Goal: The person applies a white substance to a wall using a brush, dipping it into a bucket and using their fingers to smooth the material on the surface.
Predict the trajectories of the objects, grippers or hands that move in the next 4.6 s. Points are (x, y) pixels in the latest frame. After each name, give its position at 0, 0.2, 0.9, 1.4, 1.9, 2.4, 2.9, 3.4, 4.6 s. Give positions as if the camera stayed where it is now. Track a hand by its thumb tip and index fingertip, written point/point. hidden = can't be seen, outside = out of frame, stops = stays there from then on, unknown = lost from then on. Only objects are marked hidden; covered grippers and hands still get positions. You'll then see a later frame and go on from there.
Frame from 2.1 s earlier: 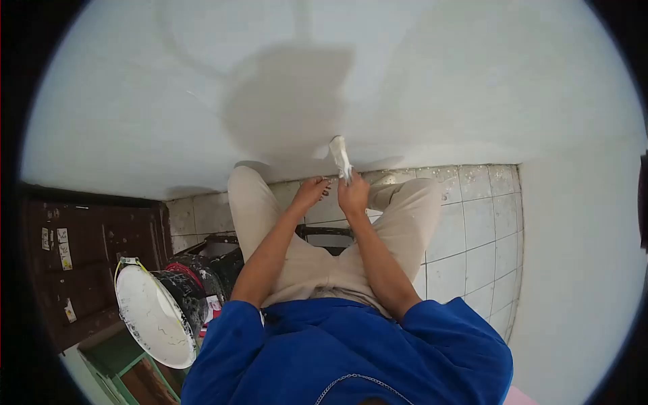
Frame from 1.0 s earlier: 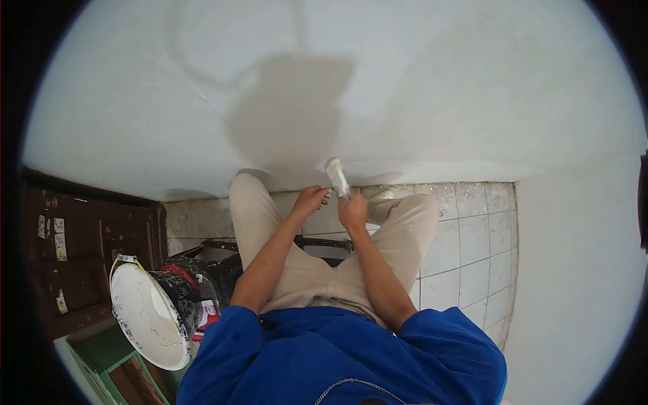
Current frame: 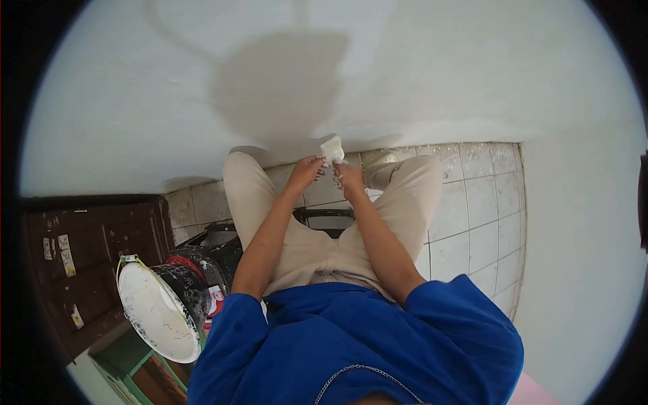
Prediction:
white paint-covered brush: (335, 157) (344, 157) (346, 152) (341, 147) (339, 144) (336, 144) (336, 147) (337, 133) (359, 149)
left hand: (324, 160)/(327, 165) (325, 160)/(326, 167) (332, 161)/(333, 168) (328, 161)/(329, 167) (324, 160)/(325, 167) (328, 165)/(322, 171) (330, 182)/(322, 179) stops
right hand: (332, 164)/(334, 166) (343, 156)/(343, 160) (348, 151)/(343, 155) (343, 145)/(339, 151) (340, 147)/(334, 151) (340, 148)/(333, 151) (337, 149)/(331, 152) (335, 140)/(333, 145) (363, 149)/(357, 153)

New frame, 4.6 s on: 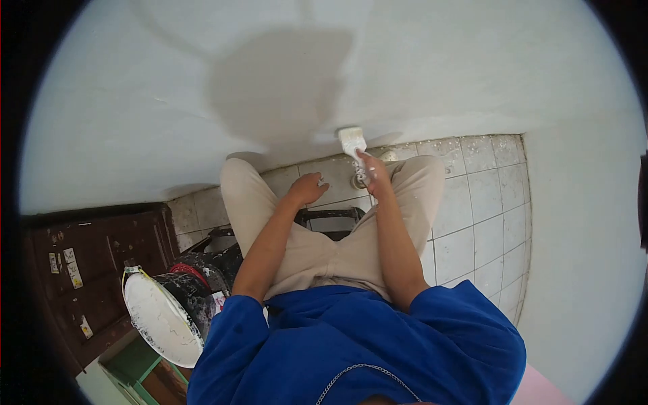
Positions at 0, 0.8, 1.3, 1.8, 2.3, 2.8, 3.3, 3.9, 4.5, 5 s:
white paint-covered brush: (355, 150) (362, 145) (366, 151) (360, 145) (364, 143) (378, 140) (385, 142) (373, 145) (391, 154) (405, 139)
left hand: (328, 188)/(319, 183) (329, 190)/(320, 186) (331, 189)/(322, 184) (330, 189)/(321, 186) (327, 190)/(318, 186) (326, 192)/(317, 187) (342, 189)/(332, 184) (337, 192)/(328, 187) (355, 187)/(346, 186) (348, 188)/(339, 187)
right hand: (359, 151)/(354, 155) (365, 150)/(361, 155) (367, 149)/(363, 152) (359, 144)/(360, 148) (366, 142)/(362, 146) (378, 141)/(374, 145) (387, 146)/(383, 152) (376, 141)/(372, 146) (392, 151)/(389, 156) (406, 143)/(401, 147)

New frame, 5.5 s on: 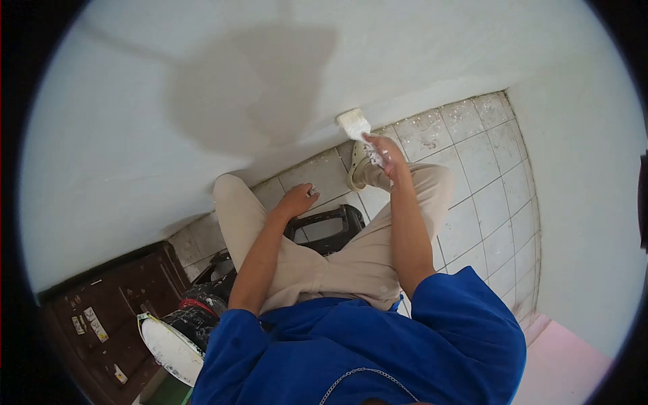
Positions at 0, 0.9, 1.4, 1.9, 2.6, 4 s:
white paint-covered brush: (359, 132) (337, 133) (310, 163) (268, 157) (284, 160) (280, 153)
left hand: (319, 195)/(311, 195) (317, 197)/(308, 196) (309, 199)/(302, 194) (299, 201)/(293, 195) (295, 201)/(289, 195) (300, 207)/(294, 200)
right hand: (362, 136)/(360, 141) (341, 134)/(339, 140) (311, 167)/(313, 174) (272, 173)/(277, 173) (286, 180)/(290, 174) (287, 176)/(288, 162)

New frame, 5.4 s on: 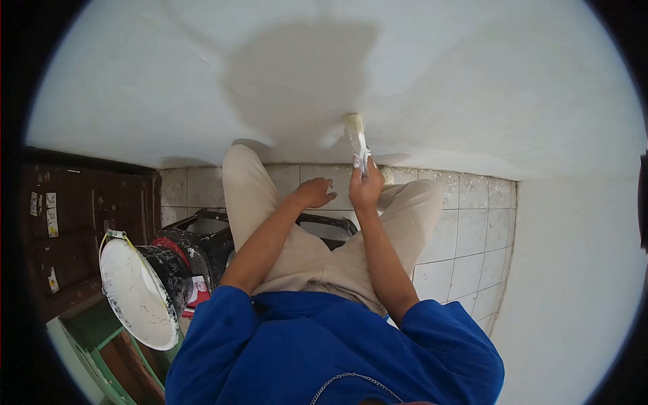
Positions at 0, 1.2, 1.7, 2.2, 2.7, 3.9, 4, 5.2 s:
white paint-covered brush: (359, 145) (351, 147) (348, 147) (339, 160) (347, 153) (349, 149) stops
right hand: (356, 164)/(360, 155) (347, 170)/(353, 158) (347, 166)/(354, 155) (344, 172)/(347, 167) (347, 171)/(352, 163) (350, 169)/(355, 161) (349, 172)/(353, 164) (345, 169)/(350, 159)

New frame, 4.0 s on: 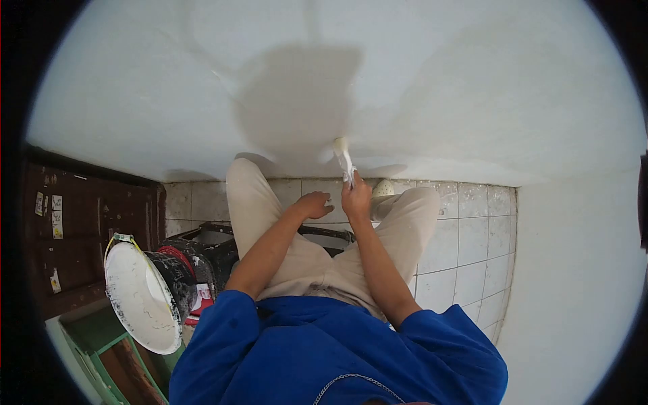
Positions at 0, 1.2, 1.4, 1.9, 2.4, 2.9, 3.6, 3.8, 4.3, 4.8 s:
white paint-covered brush: (345, 162) (342, 158) (337, 165) (354, 154) (347, 158) (336, 175) (337, 177) (342, 164) (345, 166) (341, 170)
right hand: (347, 181)/(351, 174) (343, 178)/(348, 168) (339, 182)/(343, 174) (350, 177)/(356, 167) (346, 177)/(352, 169) (341, 184)/(346, 179) (341, 189)/(345, 186) (342, 179)/(344, 176) (345, 180)/(345, 178) (340, 181)/(338, 186)

